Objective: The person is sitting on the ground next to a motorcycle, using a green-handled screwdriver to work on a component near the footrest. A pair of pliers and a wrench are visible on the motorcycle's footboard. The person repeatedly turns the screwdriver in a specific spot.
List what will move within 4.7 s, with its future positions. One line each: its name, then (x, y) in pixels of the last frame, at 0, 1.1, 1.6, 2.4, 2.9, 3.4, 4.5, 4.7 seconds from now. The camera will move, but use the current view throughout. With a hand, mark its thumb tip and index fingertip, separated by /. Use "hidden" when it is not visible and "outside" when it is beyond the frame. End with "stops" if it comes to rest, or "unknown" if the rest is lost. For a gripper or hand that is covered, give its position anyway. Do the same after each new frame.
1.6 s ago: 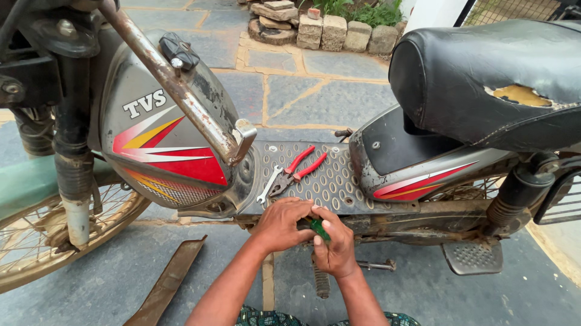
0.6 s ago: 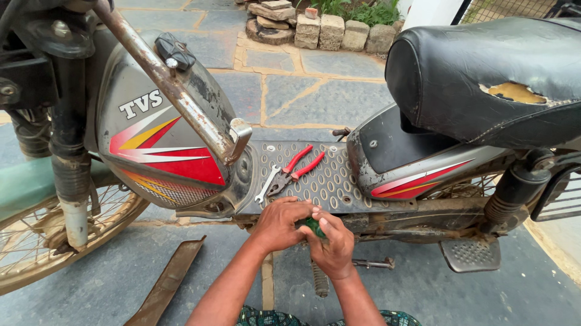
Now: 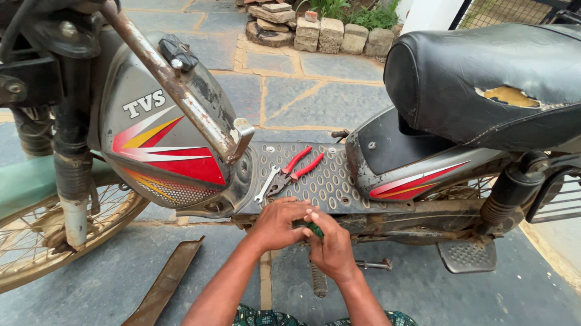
green-handled screwdriver: (311, 227) (281, 221) (275, 223) hidden hidden (256, 243) (251, 259) (251, 258)
left hand: (310, 234)/(313, 214) (276, 224)/(279, 210) (274, 229)/(276, 211) (267, 235)/(264, 221) (266, 233)/(264, 217) (267, 240)/(269, 220) (258, 256)/(257, 239) (259, 257)/(261, 246)
right hand: (307, 229)/(313, 216) (271, 226)/(277, 208) (271, 230)/(271, 214) (259, 245)/(253, 232) (257, 246)/(247, 227) (245, 254)/(252, 233) (233, 285)/(242, 276) (232, 279)/(242, 271)

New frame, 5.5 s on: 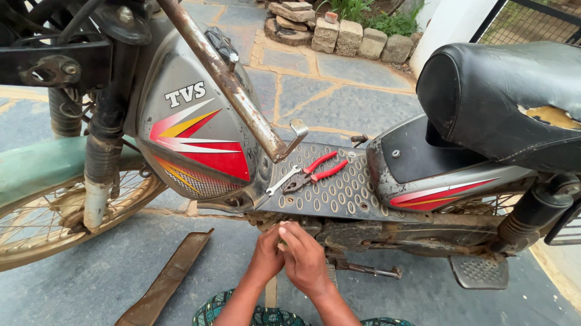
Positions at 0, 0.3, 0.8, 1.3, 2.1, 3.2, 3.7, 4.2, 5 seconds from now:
green-handled screwdriver: (281, 243) (287, 231) (312, 251) (342, 226) (332, 223) (346, 228) (342, 226) (338, 228) (345, 231)
left hand: (289, 239)/(293, 222) (285, 235)/(291, 217) (310, 248)/(313, 229) (333, 233)/(341, 218) (329, 231)/(335, 218) (336, 231)/(341, 221) (336, 230)/(343, 219) (339, 234)/(341, 219) (342, 240)/(341, 221)
right hand: (283, 244)/(283, 230) (286, 231)/(291, 220) (305, 252)/(316, 246) (341, 227)/(352, 217) (338, 229)/(339, 213) (359, 236)/(335, 219) (357, 242)/(336, 207) (344, 239)/(338, 225) (341, 247)/(348, 231)

